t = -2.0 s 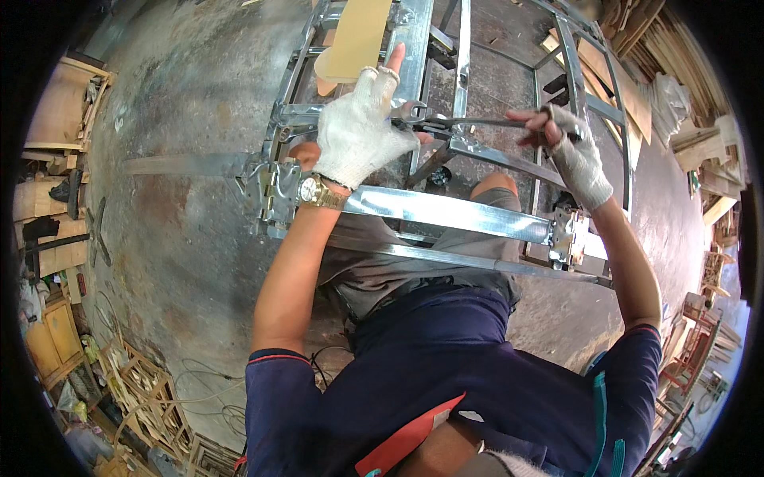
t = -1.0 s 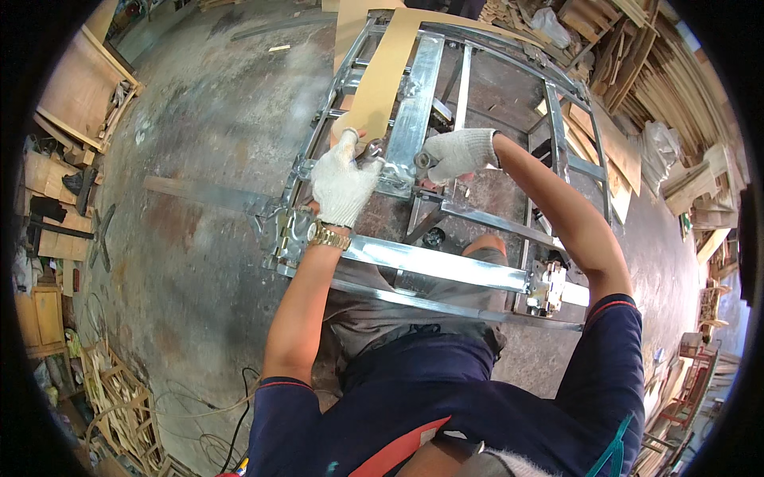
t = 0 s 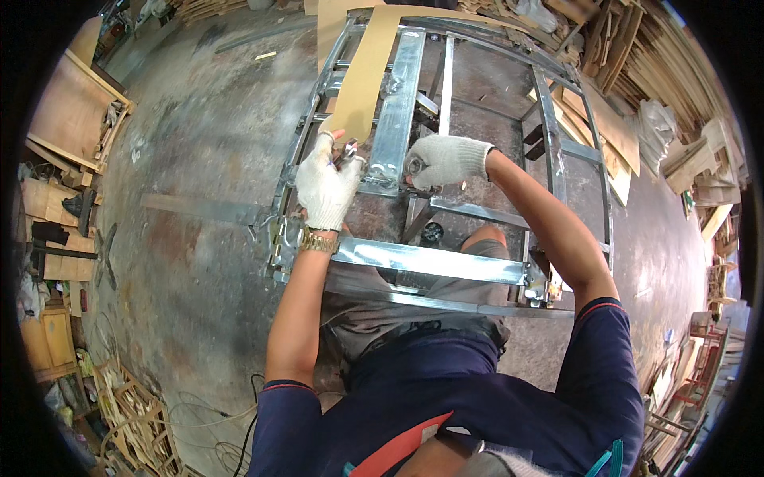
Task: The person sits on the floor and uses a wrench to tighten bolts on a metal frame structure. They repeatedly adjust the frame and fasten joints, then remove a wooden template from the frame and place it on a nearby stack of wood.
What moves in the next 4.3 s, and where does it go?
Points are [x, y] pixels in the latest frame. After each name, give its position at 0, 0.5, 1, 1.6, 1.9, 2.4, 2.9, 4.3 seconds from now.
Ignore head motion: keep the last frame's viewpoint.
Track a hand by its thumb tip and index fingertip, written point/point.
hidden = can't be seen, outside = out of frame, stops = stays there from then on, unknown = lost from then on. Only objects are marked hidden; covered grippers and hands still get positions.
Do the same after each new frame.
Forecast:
silver combination wrench: [349, 151] [356, 154] [398, 163] [425, 150] hidden hidden hidden [406, 181]
long steel combination wrench: [454, 181] [464, 178] [475, 175] [489, 174] [491, 171] [478, 169] stops
left hand: [352, 152]/[340, 134] [357, 158]/[344, 137] [396, 167]/[379, 155] [420, 189]/[417, 156] [417, 185]/[414, 152] [426, 194]/[412, 131] [416, 197]/[407, 129] [414, 201]/[400, 121]
right hand: [415, 183]/[419, 178] [416, 181]/[418, 176] [435, 171]/[431, 174] [444, 166]/[450, 166] [443, 169]/[448, 166] [441, 169]/[437, 169] [424, 171]/[431, 175] [414, 162]/[425, 170]

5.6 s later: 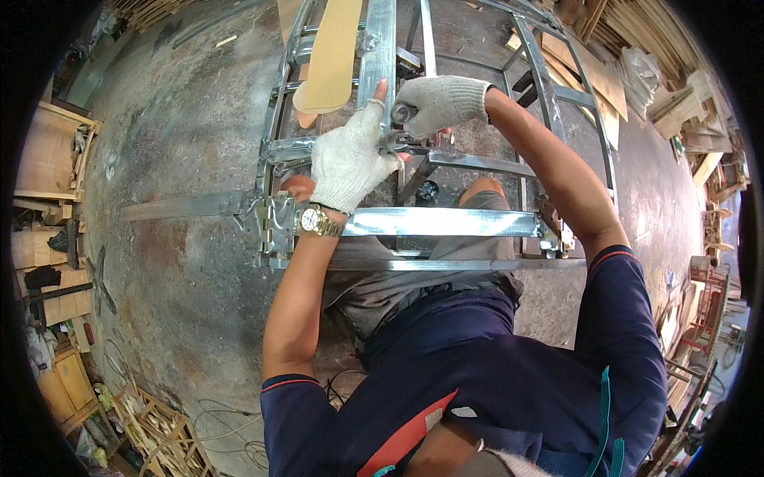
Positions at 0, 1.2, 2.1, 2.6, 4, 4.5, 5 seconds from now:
silver combination wrench: [392, 141] [391, 144] [388, 144] [391, 142] [388, 146] [380, 134] [384, 250]
long steel combination wrench: [439, 134] [438, 132] [467, 129] [470, 133] [471, 132] [465, 133] [471, 230]
left hand: [404, 162]/[380, 79] [403, 164]/[380, 80] [403, 165]/[379, 81] [404, 163]/[380, 80] [404, 161]/[384, 85] [399, 144]/[376, 88] [260, 237]/[347, 223]
right hand: [410, 128]/[412, 126] [411, 130]/[424, 129] [410, 132]/[422, 134] [409, 129]/[424, 131] [405, 125]/[413, 126] [403, 110]/[404, 115] [602, 342]/[577, 325]

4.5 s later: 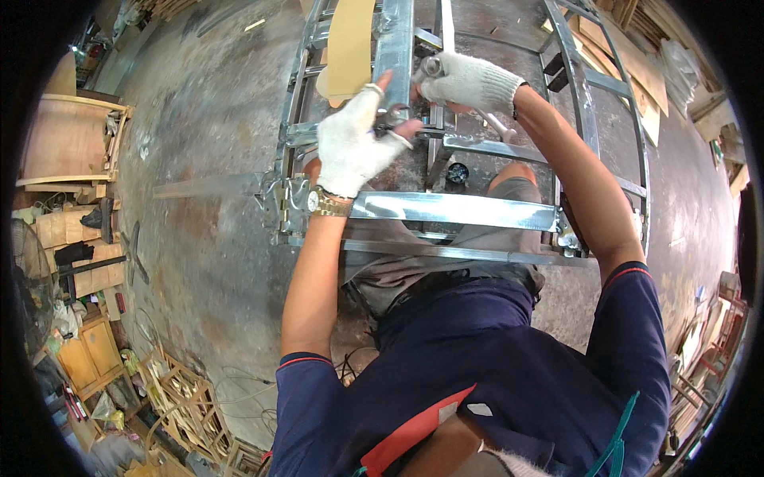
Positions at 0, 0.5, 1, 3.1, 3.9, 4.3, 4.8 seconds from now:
silver combination wrench: [393, 117] [372, 238] [425, 302] [496, 178] hidden hidden hidden
long steel combination wrench: [485, 116] [490, 211] [484, 302] [492, 178] [502, 172] [506, 170] hidden
left hand: [413, 127]/[386, 71] [244, 226]/[320, 214] [435, 310]/[439, 297] [505, 191]/[507, 168] [403, 149]/[404, 123] [422, 158]/[401, 136] [413, 155]/[398, 144]
right hand: [418, 92]/[422, 97] [600, 362]/[574, 339] [478, 297]/[479, 274] [476, 183]/[471, 171] [485, 152]/[486, 148] [463, 156]/[466, 152] [453, 162]/[458, 154]

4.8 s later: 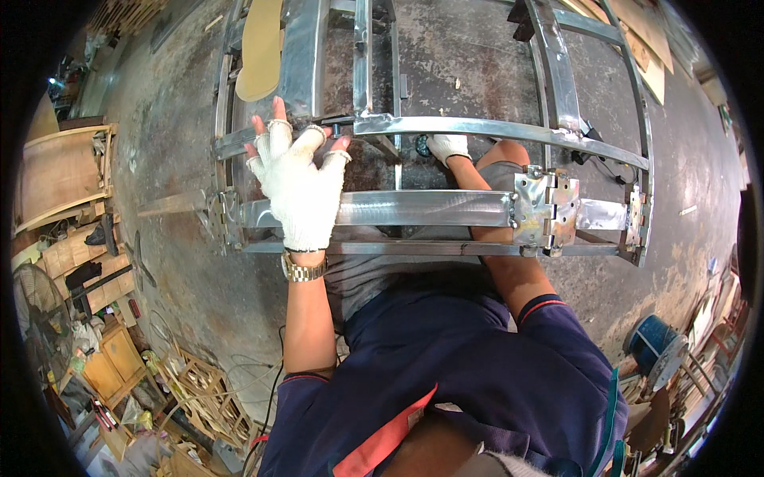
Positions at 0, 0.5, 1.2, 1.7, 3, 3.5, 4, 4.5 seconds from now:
small steel bolt: [337, 130] [336, 131] [341, 163] [352, 209] [345, 149] [339, 189] [332, 162] [326, 140]
left hand: [343, 145]/[324, 136] [343, 145]/[326, 141] [342, 179]/[328, 174] [355, 225]/[347, 207] [340, 172]/[334, 155] [359, 199]/[346, 181] [356, 204]/[353, 185] [323, 163]/[321, 153]
right hand: [427, 133]/[433, 123] [426, 135]/[427, 127] [464, 183]/[465, 167] [423, 258]/[426, 255] [372, 210]/[368, 197] [364, 218]/[361, 189] [372, 211]/[358, 187] [366, 217]/[356, 189]

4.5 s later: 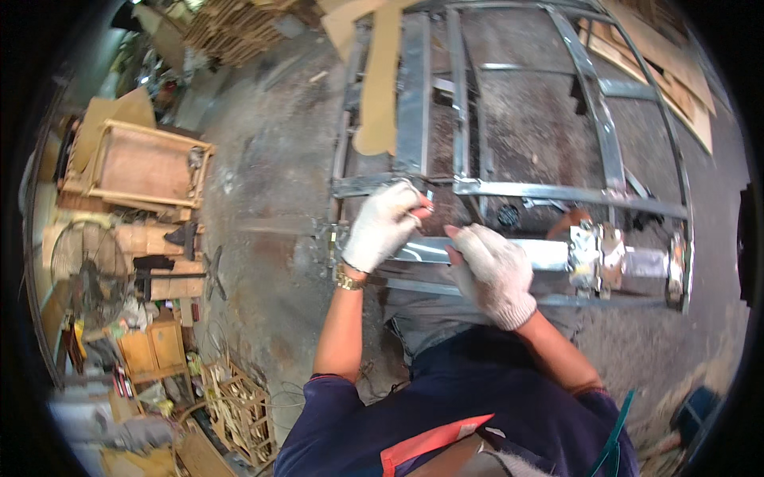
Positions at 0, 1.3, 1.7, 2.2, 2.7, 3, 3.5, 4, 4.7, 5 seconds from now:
small steel bolt: [429, 197] [437, 192] [439, 190] [434, 186] [435, 187] [437, 186] [440, 185] [439, 185] [438, 184] hidden
left hand: [424, 216]/[423, 207] [435, 204]/[433, 195] [435, 198]/[429, 173] [429, 199]/[431, 177] [431, 196]/[430, 162] [433, 196]/[422, 152] [435, 196]/[421, 151] [440, 195]/[422, 151] [439, 197]/[423, 172] [478, 225]/[470, 217]
right hand: [456, 261]/[452, 236] [451, 273]/[450, 258] [476, 347]/[473, 329] [515, 232]/[518, 221] [507, 215]/[505, 202] [507, 210]/[504, 199] [507, 210]/[503, 197] [503, 214]/[501, 195] [501, 209]/[501, 207] [494, 225]/[491, 231]

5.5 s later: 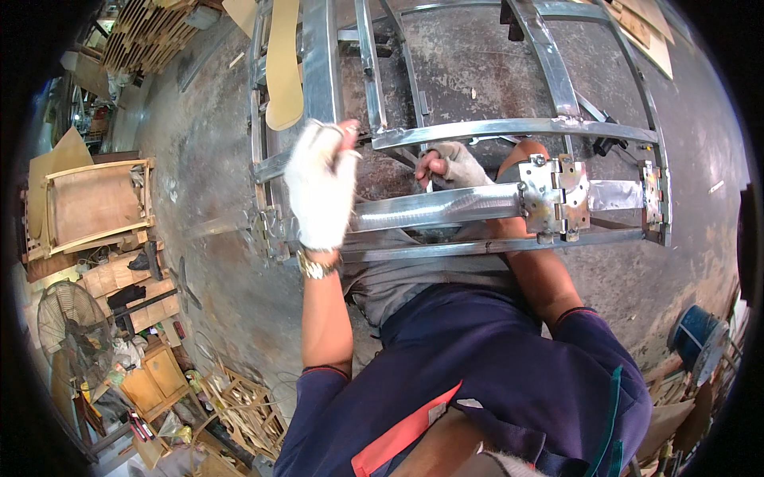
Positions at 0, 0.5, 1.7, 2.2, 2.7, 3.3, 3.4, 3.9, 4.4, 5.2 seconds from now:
left hand: [355, 144]/[352, 141] [345, 136]/[343, 127] [352, 159]/[360, 131] [361, 156]/[357, 117] [360, 152]/[344, 125] [372, 143]/[347, 115] [373, 139]/[337, 105] [375, 141]/[325, 94] [378, 143]/[330, 95] [383, 136]/[338, 89]
right hand: [431, 166]/[421, 171] [466, 117]/[461, 120] [457, 155]/[457, 147] [457, 150]/[458, 146] [476, 229]/[478, 219] [443, 175]/[442, 157] [384, 124]/[391, 109] [375, 107]/[388, 105] [371, 115]/[387, 110] [377, 100]/[379, 105]

